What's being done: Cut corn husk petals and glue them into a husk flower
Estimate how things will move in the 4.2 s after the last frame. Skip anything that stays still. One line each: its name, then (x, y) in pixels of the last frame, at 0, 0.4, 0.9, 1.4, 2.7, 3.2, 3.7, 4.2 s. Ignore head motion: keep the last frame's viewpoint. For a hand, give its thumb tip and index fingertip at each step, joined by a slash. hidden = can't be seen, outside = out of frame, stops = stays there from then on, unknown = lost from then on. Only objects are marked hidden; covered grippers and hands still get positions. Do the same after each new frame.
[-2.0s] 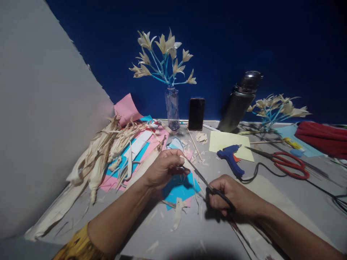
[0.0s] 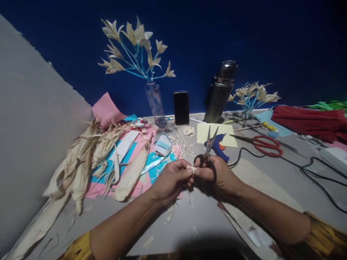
black-handled scissors: (208, 152) (212, 149) (217, 144) (211, 150) (210, 151) (214, 150) (214, 150) (208, 152)
small corn husk petal: (191, 169) (189, 160) (189, 160) (196, 167) (197, 174) (196, 170) (191, 164) (189, 163)
left hand: (196, 170)/(190, 171) (187, 161)/(182, 164) (188, 164)/(185, 166) (191, 180)/(195, 168) (199, 178)/(192, 180) (195, 173)/(190, 177) (188, 161)/(187, 167) (185, 160)/(182, 164)
right hand: (193, 171)/(196, 166) (196, 166)/(197, 158) (202, 158)/(205, 158) (196, 165)/(200, 160) (200, 176)/(199, 171) (199, 170)/(201, 166) (195, 164)/(200, 163) (194, 165)/(198, 166)

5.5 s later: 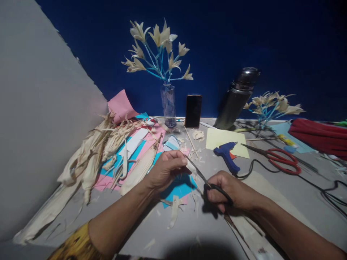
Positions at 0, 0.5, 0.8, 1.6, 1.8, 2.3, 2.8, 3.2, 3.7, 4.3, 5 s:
black-handled scissors: (207, 183) (218, 158) (212, 165) (205, 181) (205, 180) (206, 180) (205, 180) (205, 180) (206, 178) (205, 180) (223, 160)
small corn husk petal: (190, 165) (195, 161) (196, 167) (187, 160) (188, 160) (187, 157) (187, 158) (187, 158) (186, 157) (189, 160) (204, 172)
left hand: (190, 162)/(184, 164) (189, 159)/(185, 161) (192, 161)/(186, 163) (187, 157)/(182, 159) (187, 157)/(181, 159) (185, 154)/(179, 158) (185, 155)/(179, 158) (185, 155)/(179, 158) (184, 154)/(179, 157) (188, 157)/(181, 160) (205, 174)/(197, 173)
right hand: (203, 199)/(218, 206) (204, 174)/(206, 175) (205, 179)/(205, 183) (200, 195)/(214, 205) (199, 194)/(216, 207) (201, 190)/(211, 202) (199, 194)/(213, 204) (200, 195)/(215, 206) (201, 189)/(211, 201) (200, 196)/(215, 206) (203, 173)/(207, 168)

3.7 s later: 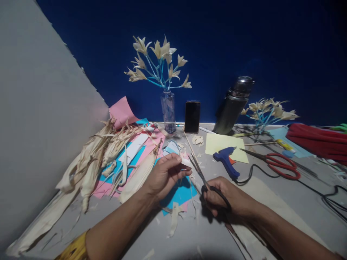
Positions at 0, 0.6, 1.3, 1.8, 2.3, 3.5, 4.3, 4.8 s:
black-handled scissors: (205, 183) (205, 186) (223, 165) (228, 162) (227, 161) (211, 171) (204, 186) (208, 173)
small corn husk petal: (186, 162) (188, 166) (204, 177) (207, 179) (208, 181) (196, 173) stops
left hand: (184, 160)/(179, 162) (187, 162)/(181, 165) (205, 180)/(197, 179) (205, 181)/(199, 182) (205, 182)/(199, 183) (198, 175)/(194, 176) (193, 173)/(187, 174) (193, 176)/(189, 174)
right hand: (201, 195)/(211, 207) (200, 202)/(216, 213) (203, 178)/(206, 173) (216, 179)/(215, 175) (215, 177)/(216, 176) (199, 189)/(203, 185) (200, 202)/(213, 211) (200, 186)/(208, 198)

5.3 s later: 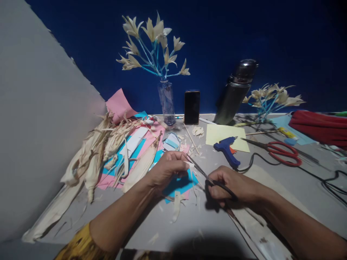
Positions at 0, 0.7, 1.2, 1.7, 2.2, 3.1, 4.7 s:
black-handled scissors: (209, 179) (208, 180) (208, 178) (220, 158) (222, 160) (240, 142) (280, 191)
small corn husk petal: (190, 166) (189, 165) (187, 161) (199, 173) (205, 180) (195, 138) hidden
left hand: (191, 168)/(186, 169) (190, 168)/(186, 170) (190, 165)/(185, 165) (202, 175)/(196, 174) (206, 181)/(199, 180) (200, 137)/(189, 139) (180, 213)/(173, 203)
right hand: (206, 196)/(219, 201) (206, 198)/(220, 202) (203, 194)/(219, 197) (203, 177)/(207, 170) (207, 184)/(209, 173) (222, 150)/(224, 152) (291, 204)/(286, 199)

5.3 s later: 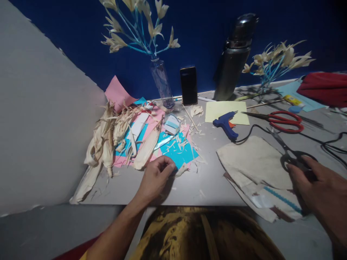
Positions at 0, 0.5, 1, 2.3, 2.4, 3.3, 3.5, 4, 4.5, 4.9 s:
black-handled scissors: (288, 152) (247, 134) (203, 132) (208, 126) (208, 128) (207, 132) (204, 136) (191, 153) (192, 152) (193, 151)
short corn husk strip: (182, 170) (187, 150) (188, 150) (187, 137) (181, 139) (189, 144) (191, 149) (178, 143) stops
left hand: (175, 165)/(174, 171) (189, 150)/(184, 155) (194, 153)/(188, 156) (186, 140)/(185, 143) (185, 138)/(180, 141) (189, 143)/(187, 149) (192, 144)/(188, 148) (183, 141)/(176, 148) stops
right hand: (290, 167)/(300, 156) (237, 148)/(230, 142) (195, 148)/(197, 142) (197, 141)/(200, 139) (195, 143)/(198, 138) (195, 151)/(199, 145) (192, 152)/(196, 147) (184, 168)/(194, 168) (187, 164)/(197, 171) (187, 163)/(196, 170)

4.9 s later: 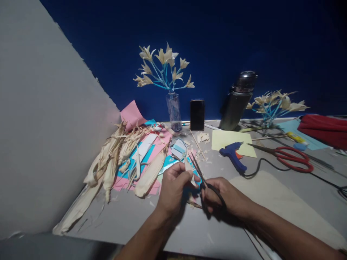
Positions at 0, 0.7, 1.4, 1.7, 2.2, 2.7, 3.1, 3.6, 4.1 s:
black-handled scissors: (204, 182) (204, 181) (207, 188) (207, 193) (208, 191) (207, 193) (206, 193) (223, 164) (224, 165)
short corn husk strip: (189, 170) (191, 173) (187, 175) (181, 177) (176, 176) (178, 175) (179, 177) (199, 171) (209, 181)
left hand: (196, 172)/(189, 176) (196, 176)/(191, 179) (187, 175)/(181, 177) (185, 176)/(180, 178) (186, 175)/(179, 176) (182, 173)/(176, 175) (181, 175)/(175, 177) (196, 172)/(191, 178) (210, 183)/(205, 189)
right hand: (198, 196)/(206, 206) (198, 190)/(207, 203) (210, 205)/(216, 209) (208, 216)/(220, 214) (207, 210)/(218, 212) (206, 214)/(218, 215) (206, 214)/(221, 217) (206, 185)/(208, 173) (210, 181)/(213, 174)

